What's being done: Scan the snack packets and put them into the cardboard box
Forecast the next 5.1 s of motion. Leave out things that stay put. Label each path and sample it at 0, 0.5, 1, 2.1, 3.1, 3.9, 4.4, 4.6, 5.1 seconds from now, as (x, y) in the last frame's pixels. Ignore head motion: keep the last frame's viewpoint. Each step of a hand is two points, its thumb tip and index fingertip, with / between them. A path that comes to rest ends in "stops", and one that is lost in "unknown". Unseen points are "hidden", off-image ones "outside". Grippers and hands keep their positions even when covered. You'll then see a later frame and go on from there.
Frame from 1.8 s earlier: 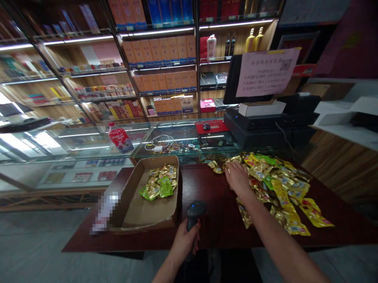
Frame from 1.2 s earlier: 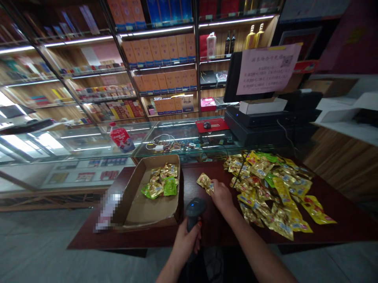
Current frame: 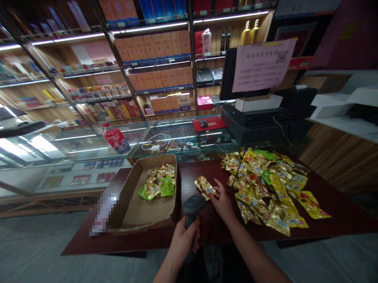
gold foil snack packet: (204, 187) (164, 175) hidden hidden hidden hidden hidden hidden hidden
gold foil snack packet: hidden hidden (219, 170) (209, 187) (153, 207) stops
gold foil snack packet: hidden hidden hidden (226, 179) hidden (209, 185) (209, 184) (210, 184) (170, 174)
left hand: (200, 218)/(198, 225) (201, 218)/(199, 220) (202, 217)/(200, 219) (197, 217)/(194, 219) (198, 216)/(196, 220) (202, 223)/(198, 225) (205, 224)/(201, 227) (205, 223)/(201, 225) (201, 218)/(198, 222)
right hand: (212, 193)/(216, 180) (202, 163)/(201, 154) (219, 178)/(215, 173) (209, 190)/(209, 186) (207, 175)/(203, 169) (210, 182)/(207, 180) unknown

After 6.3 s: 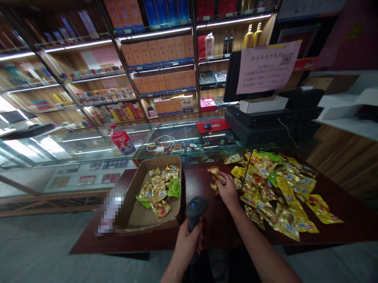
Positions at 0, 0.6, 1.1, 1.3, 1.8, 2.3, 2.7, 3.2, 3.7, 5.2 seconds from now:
gold foil snack packet: (217, 175) (216, 178) (214, 178) (205, 172) (164, 207) stops
gold foil snack packet: (214, 188) (214, 188) (214, 188) (214, 188) (214, 186) (217, 188) (220, 190) (219, 190) (187, 176) hidden
gold foil snack packet: (233, 159) (233, 159) (233, 159) (233, 159) (233, 159) (233, 159) (233, 159) (233, 159) (233, 159) (211, 185)
right hand: (218, 180)/(218, 172) (217, 186)/(217, 177) (215, 186)/(215, 179) (203, 176)/(202, 171) (215, 184)/(218, 173) (215, 195)/(221, 176) (217, 197)/(222, 179) (217, 198)/(222, 180) (188, 179)/(196, 164) (210, 189)/(217, 176)

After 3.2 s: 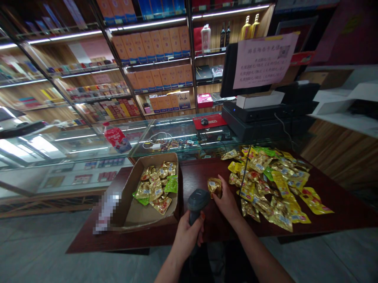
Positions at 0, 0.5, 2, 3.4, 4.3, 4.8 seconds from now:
gold foil snack packet: (214, 186) (182, 173) hidden hidden hidden hidden
gold foil snack packet: (230, 155) (230, 155) (208, 181) (164, 181) hidden hidden
gold foil snack packet: hidden (233, 178) (233, 178) (233, 178) (210, 182) (210, 184)
right hand: (214, 193)/(218, 175) (184, 175)/(193, 161) (207, 185)/(214, 172) (198, 170)/(197, 162) (214, 185)/(216, 171) (217, 189)/(213, 174)

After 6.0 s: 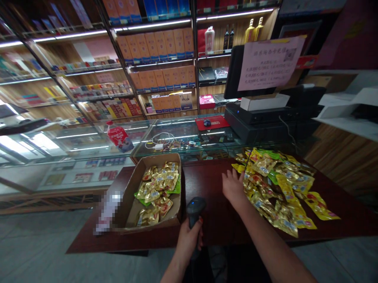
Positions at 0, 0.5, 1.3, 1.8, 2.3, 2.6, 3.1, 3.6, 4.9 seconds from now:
black handheld barcode scanner: (195, 210) (195, 211) (205, 214) (200, 213) stops
gold foil snack packet: hidden (242, 168) (219, 184) (198, 175) hidden hidden hidden hidden hidden
yellow snack packet: (239, 167) (239, 167) (239, 167) (239, 167) (225, 186) (220, 187) (215, 190) (216, 191) (217, 188)
left hand: (203, 217)/(200, 221) (204, 218)/(201, 222) (213, 230)/(210, 229) (208, 223)/(205, 225) (207, 223)/(204, 225) (209, 225)/(207, 223) (208, 226)/(205, 222) (209, 223)/(205, 222) (209, 224)/(206, 227)
right hand: (225, 181)/(219, 174) (239, 180)/(235, 183) (225, 176)/(226, 177) (207, 170)/(207, 171) (229, 188)/(230, 178) (222, 185)/(222, 180) (221, 189)/(221, 184) (220, 188)/(219, 185) (224, 186)/(224, 177)

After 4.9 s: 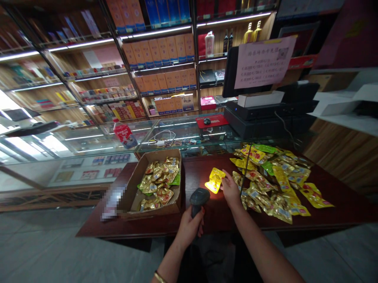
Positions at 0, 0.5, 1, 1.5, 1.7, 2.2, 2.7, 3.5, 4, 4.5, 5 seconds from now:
yellow snack packet: (215, 180) (209, 169) (172, 170) stops
gold foil snack packet: (238, 180) (238, 180) (237, 176) (219, 185) (214, 186) (214, 182) (213, 183) (214, 182) (211, 171) hidden hidden
right hand: (221, 178)/(221, 170) (215, 169)/(216, 162) (227, 181)/(228, 171) (221, 188)/(222, 172) (215, 188)/(215, 176) (219, 182)/(219, 172) (218, 183)/(217, 173) (219, 184)/(217, 173) (214, 171)/(219, 163) (238, 187)/(236, 179) (261, 198)/(264, 187)

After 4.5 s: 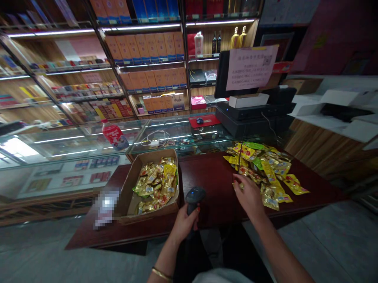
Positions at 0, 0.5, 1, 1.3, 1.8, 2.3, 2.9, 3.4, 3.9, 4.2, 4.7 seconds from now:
gold foil snack packet: hidden (248, 188) (218, 181) (216, 181) (209, 181) (210, 180) (212, 178) hidden hidden hidden hidden
gold foil snack packet: hidden (240, 190) (240, 190) (240, 190) (240, 190) (240, 190) (240, 190) (240, 190) (247, 186) (220, 177) (216, 179)
left hand: (201, 206)/(199, 206) (201, 206)/(199, 207) (201, 208)/(199, 208) (201, 209)/(200, 208) (200, 204)/(198, 209) (203, 202)/(200, 211) (201, 201)/(197, 210) (201, 204)/(197, 213) (203, 202)/(198, 211) (203, 200)/(200, 206) (205, 200)/(202, 207)
right hand: (234, 181)/(231, 174) (253, 190)/(255, 180) (218, 181)/(219, 178) (215, 184)/(217, 179) (212, 184)/(212, 179) (212, 184)/(212, 179) (212, 178)/(211, 176) (227, 181)/(225, 174) (244, 192)/(249, 181) (219, 182)/(219, 177) (213, 185)/(215, 180)

